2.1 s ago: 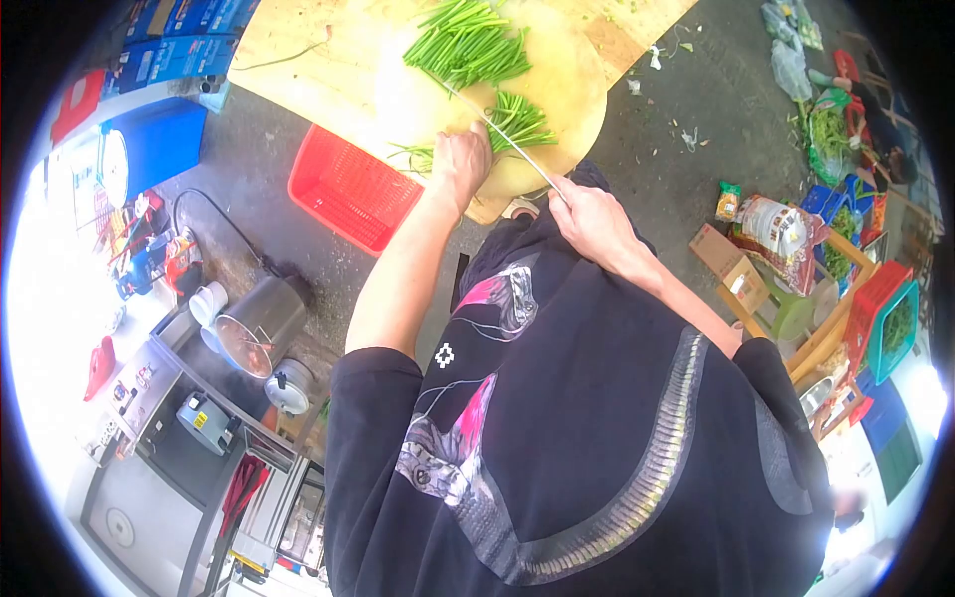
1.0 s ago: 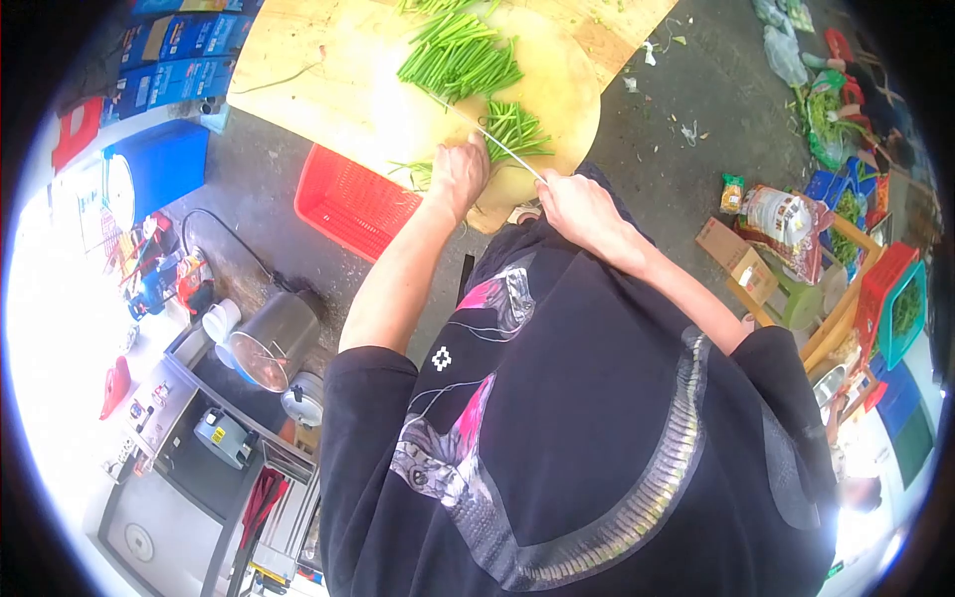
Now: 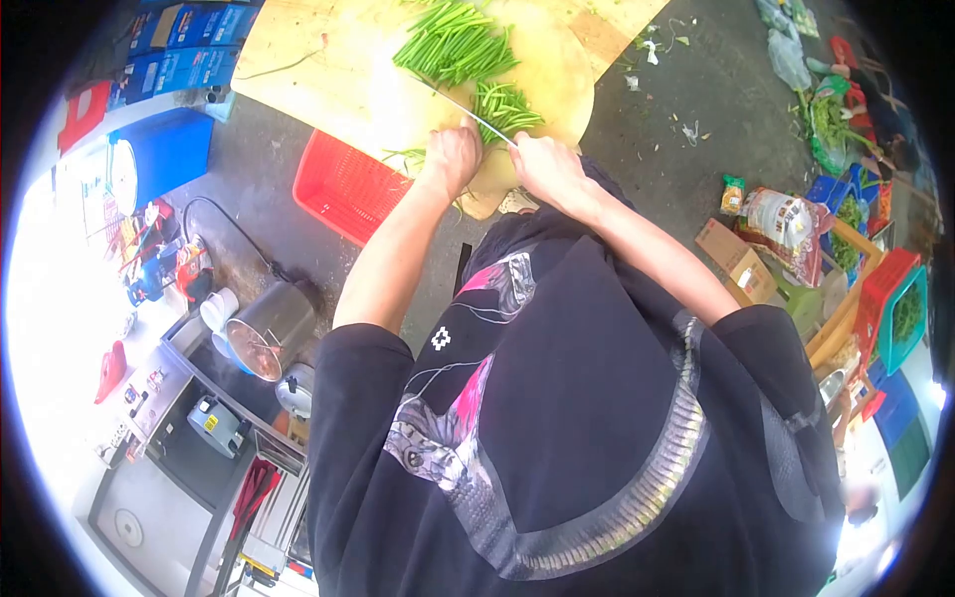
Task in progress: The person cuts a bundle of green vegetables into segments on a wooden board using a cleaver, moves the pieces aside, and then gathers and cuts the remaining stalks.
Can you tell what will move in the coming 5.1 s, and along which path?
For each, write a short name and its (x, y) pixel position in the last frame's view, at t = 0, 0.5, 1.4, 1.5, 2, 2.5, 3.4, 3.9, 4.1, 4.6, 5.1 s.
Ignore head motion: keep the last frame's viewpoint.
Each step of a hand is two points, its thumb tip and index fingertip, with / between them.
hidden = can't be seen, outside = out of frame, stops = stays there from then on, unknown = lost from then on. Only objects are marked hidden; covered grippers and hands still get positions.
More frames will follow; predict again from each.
steel cleaver: (460, 109) (458, 109) (467, 122) (462, 126) (480, 126) (519, 140) (495, 94) (544, 27) outside outside outside
small pile of cut green segments: (507, 107) (507, 107) (507, 107) (507, 107) (507, 107) (507, 107) (455, 106) stops
left hand: (471, 147)/(463, 138) (473, 143)/(467, 142) (476, 150)/(465, 150) (475, 150)/(465, 149) (473, 151)/(465, 153) (458, 160)/(455, 161) (469, 142)/(466, 146) (478, 155)/(458, 145) (473, 160)/(455, 149) stops
right hand: (510, 151)/(523, 155) (502, 140)/(517, 146) (543, 158)/(560, 166) (534, 153)/(552, 162) (555, 162)/(570, 169) (604, 162)/(612, 164) (591, 118)/(608, 123) (612, 79)/(618, 71) (628, 51)/(639, 36) (544, 33)/(573, 18) (544, 39)/(563, 16)

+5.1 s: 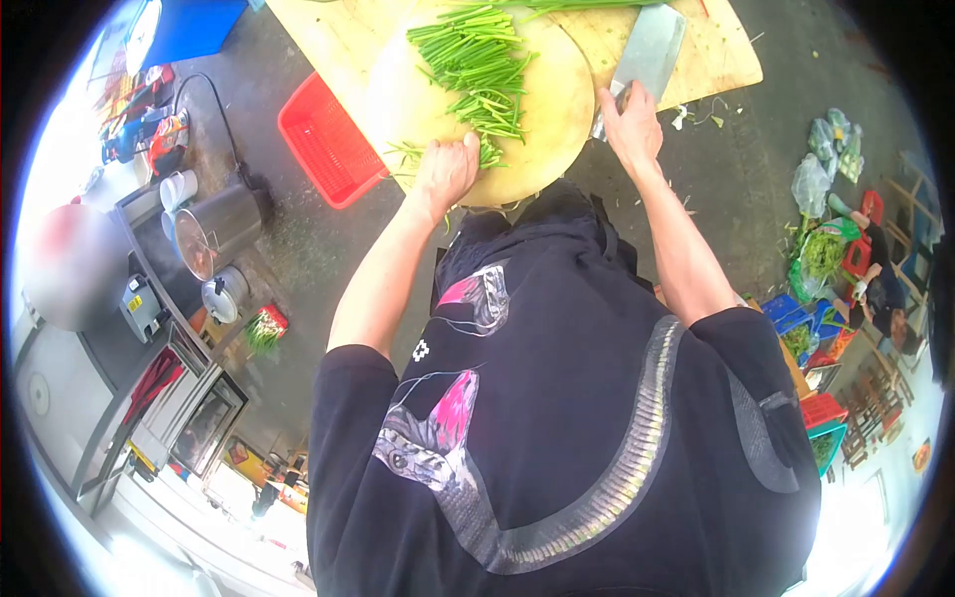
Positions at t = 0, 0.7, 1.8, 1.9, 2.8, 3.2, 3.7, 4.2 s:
bunch of green stalks: (449, 155) (451, 152) (455, 159) (454, 159) (446, 177) stops
left hand: (474, 162)/(465, 155) (492, 164)/(472, 149) (499, 166)/(479, 154) (499, 163)/(477, 150) (465, 192)/(445, 163) (462, 189)/(446, 157) (461, 189)/(449, 163) (456, 192)/(450, 166)
right hand: (605, 92)/(634, 78) (502, 157)/(502, 153) (506, 164)/(481, 139) stops

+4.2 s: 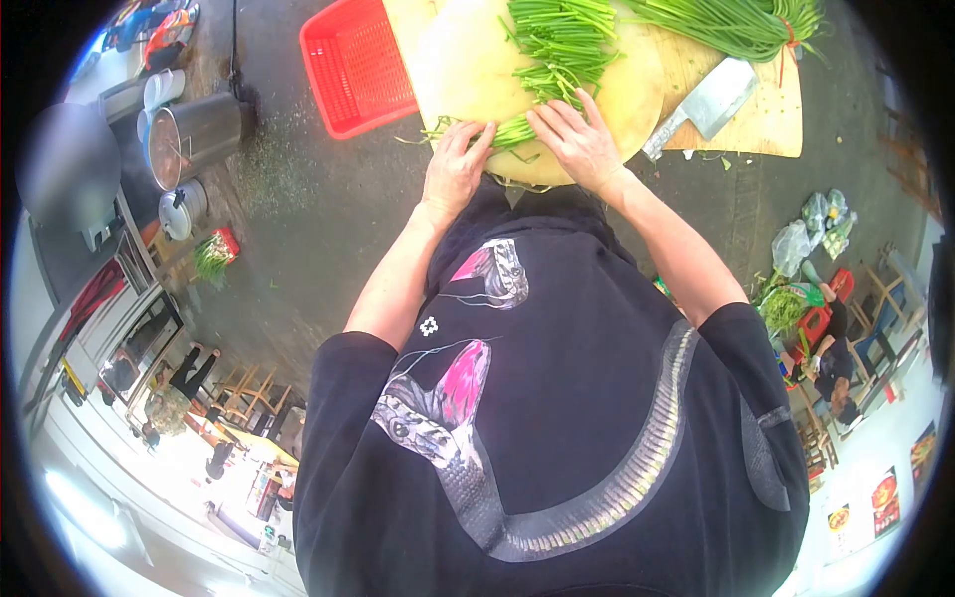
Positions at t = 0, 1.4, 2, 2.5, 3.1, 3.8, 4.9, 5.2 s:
steel cleaver: (715, 101) (715, 101) (715, 101) (715, 101) (710, 97) (645, 142) (548, 146) (552, 150)
bunch of green stalks: (488, 136) (493, 136) (489, 136) (487, 135) (483, 132) (499, 132) (513, 138) (512, 141)
left hand: (489, 152)/(494, 124) (494, 152)/(498, 137) (490, 150)/(493, 137) (487, 144)/(491, 134) (484, 136)/(485, 129) (499, 141)/(500, 134) (525, 149)/(526, 142) (524, 150)/(526, 144)
right hand: (554, 138)/(532, 113) (554, 142)/(541, 116) (538, 148)/(533, 114) (552, 141)/(563, 99) (654, 112)/(685, 118) (618, 223)/(624, 209) (570, 223)/(574, 207) (570, 223)/(575, 208)

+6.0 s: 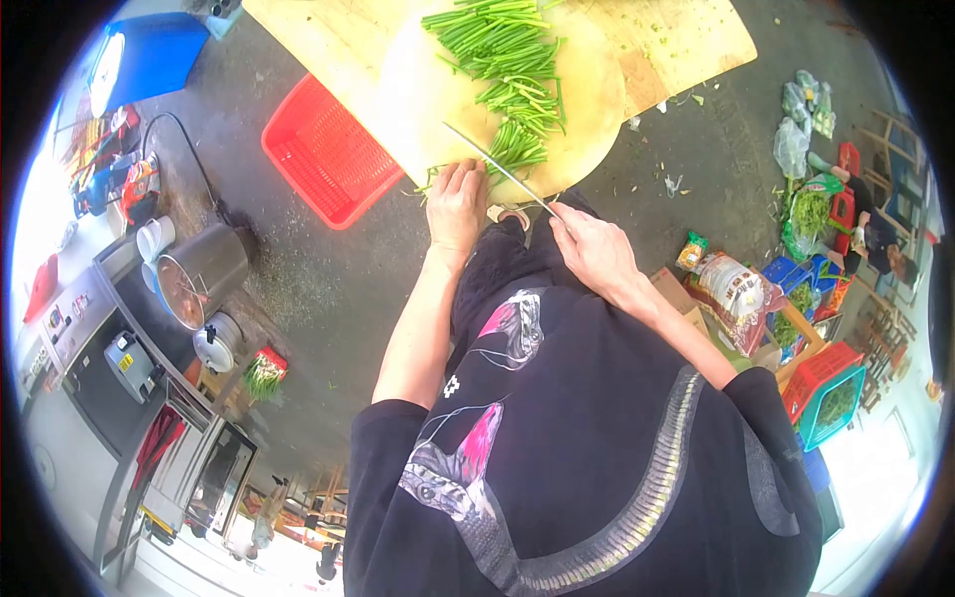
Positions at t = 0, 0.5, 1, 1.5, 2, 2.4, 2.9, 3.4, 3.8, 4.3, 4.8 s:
steel cleaver: (489, 158) (483, 157) (485, 155) (485, 156) (486, 157) (494, 155) (496, 159) (494, 153) (466, 134) (462, 135) (477, 128)
bunch of green stalks: (469, 173) (466, 174) (466, 173) (466, 174) (469, 176) (469, 175) (469, 174) (472, 175) (467, 176) (465, 178) (438, 140)
left hand: (483, 177)/(480, 171) (481, 176)/(478, 171) (482, 177)/(480, 168) (483, 180)/(481, 171) (487, 178)/(484, 174) (489, 174)/(485, 173) (489, 172)/(485, 174) (493, 175)/(489, 174) (488, 172)/(484, 170) (486, 176)/(483, 171) (462, 143)/(458, 136)
right hand: (556, 227)/(553, 208) (555, 224)/(553, 206) (557, 224)/(555, 206) (557, 221)/(558, 206) (565, 223)/(564, 206) (566, 220)/(565, 204) (564, 219)/(562, 202) (559, 209)/(567, 206) (527, 183)/(537, 179) (525, 172)/(535, 173) (535, 188)/(536, 180)

